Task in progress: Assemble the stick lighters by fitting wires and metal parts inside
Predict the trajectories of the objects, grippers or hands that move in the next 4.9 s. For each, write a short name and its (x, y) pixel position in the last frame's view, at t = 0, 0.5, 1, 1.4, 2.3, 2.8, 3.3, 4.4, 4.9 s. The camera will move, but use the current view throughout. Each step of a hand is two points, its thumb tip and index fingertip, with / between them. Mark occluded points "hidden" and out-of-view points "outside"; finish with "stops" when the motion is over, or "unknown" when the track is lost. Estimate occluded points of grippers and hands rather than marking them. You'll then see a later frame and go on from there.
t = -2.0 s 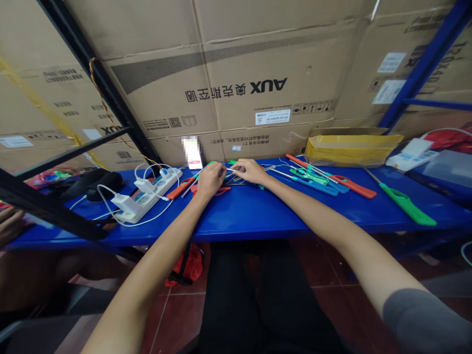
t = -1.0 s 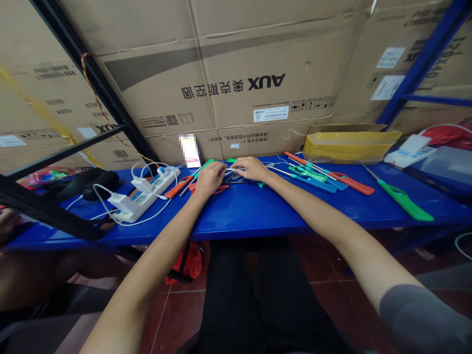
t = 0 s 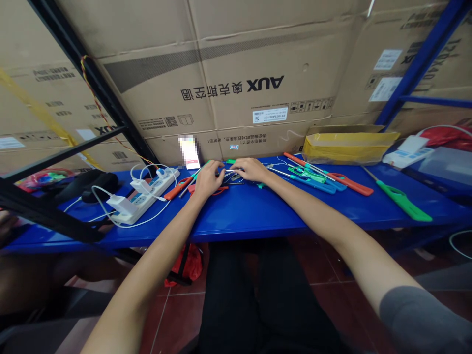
right hand: (233, 171)/(229, 172) (234, 171)/(231, 174) (234, 168)/(231, 173) (234, 168)/(232, 173) (237, 165)/(233, 168) (242, 164)/(238, 167) (241, 166)/(238, 168) stops

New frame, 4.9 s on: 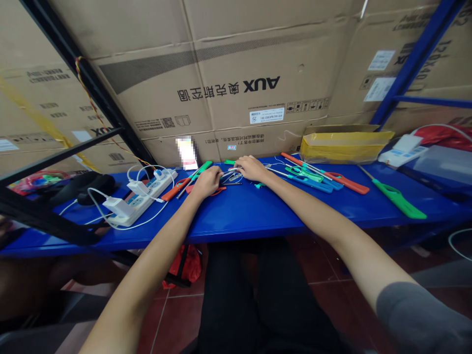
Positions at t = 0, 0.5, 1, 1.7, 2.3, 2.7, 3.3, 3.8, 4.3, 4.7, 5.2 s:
left hand: (222, 173)/(221, 178) (222, 174)/(224, 178) (222, 176)/(225, 178) (221, 176)/(225, 175) (220, 169)/(219, 168) (221, 172)/(220, 170) (220, 172)/(222, 169) (219, 170)/(218, 167) (221, 171)/(220, 167) (222, 171)/(220, 167) (225, 172)/(225, 170)

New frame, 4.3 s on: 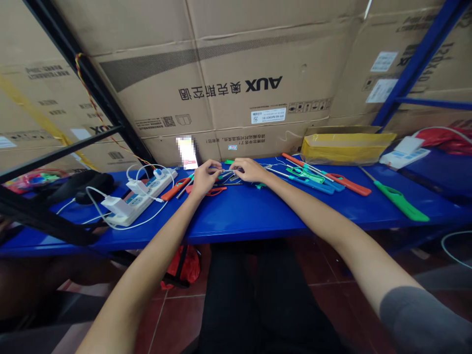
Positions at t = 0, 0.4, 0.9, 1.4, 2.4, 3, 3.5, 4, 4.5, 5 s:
left hand: (222, 171)/(220, 167) (223, 171)/(220, 167) (226, 172)/(226, 170) (215, 166)/(216, 165) (209, 156)/(207, 153) (208, 153)/(204, 155) (209, 154)/(206, 156) (210, 160)/(208, 159) (217, 168)/(217, 168) (226, 171)/(227, 171)
right hand: (234, 171)/(230, 172) (234, 171)/(229, 172) (233, 170)/(229, 172) (241, 160)/(235, 159) (236, 168)/(234, 169) (234, 172)/(232, 175) (234, 173)/(231, 175) (237, 168)/(233, 168) (238, 164)/(234, 166) (230, 169)/(233, 175)

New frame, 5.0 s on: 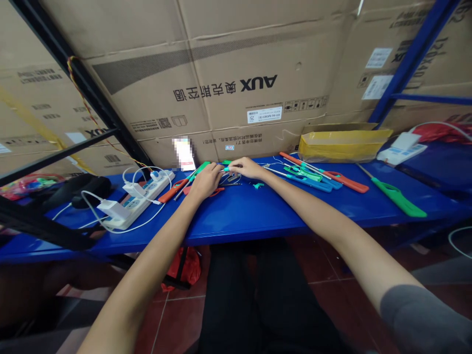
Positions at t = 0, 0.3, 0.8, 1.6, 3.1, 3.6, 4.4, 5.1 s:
metal tube with teal tip: (221, 169) (222, 170) (223, 172) (223, 170) (222, 173) (217, 172) (215, 174) (210, 172)
thin silver rod: hidden hidden hidden hidden hidden hidden (229, 169) (242, 155)
right hand: (227, 169)/(231, 175) (228, 171)/(227, 174) (227, 172)/(227, 174) (228, 169)/(229, 171) (229, 175)/(225, 172) (232, 174)/(230, 168) (234, 168)/(235, 167) (248, 156)/(249, 156)

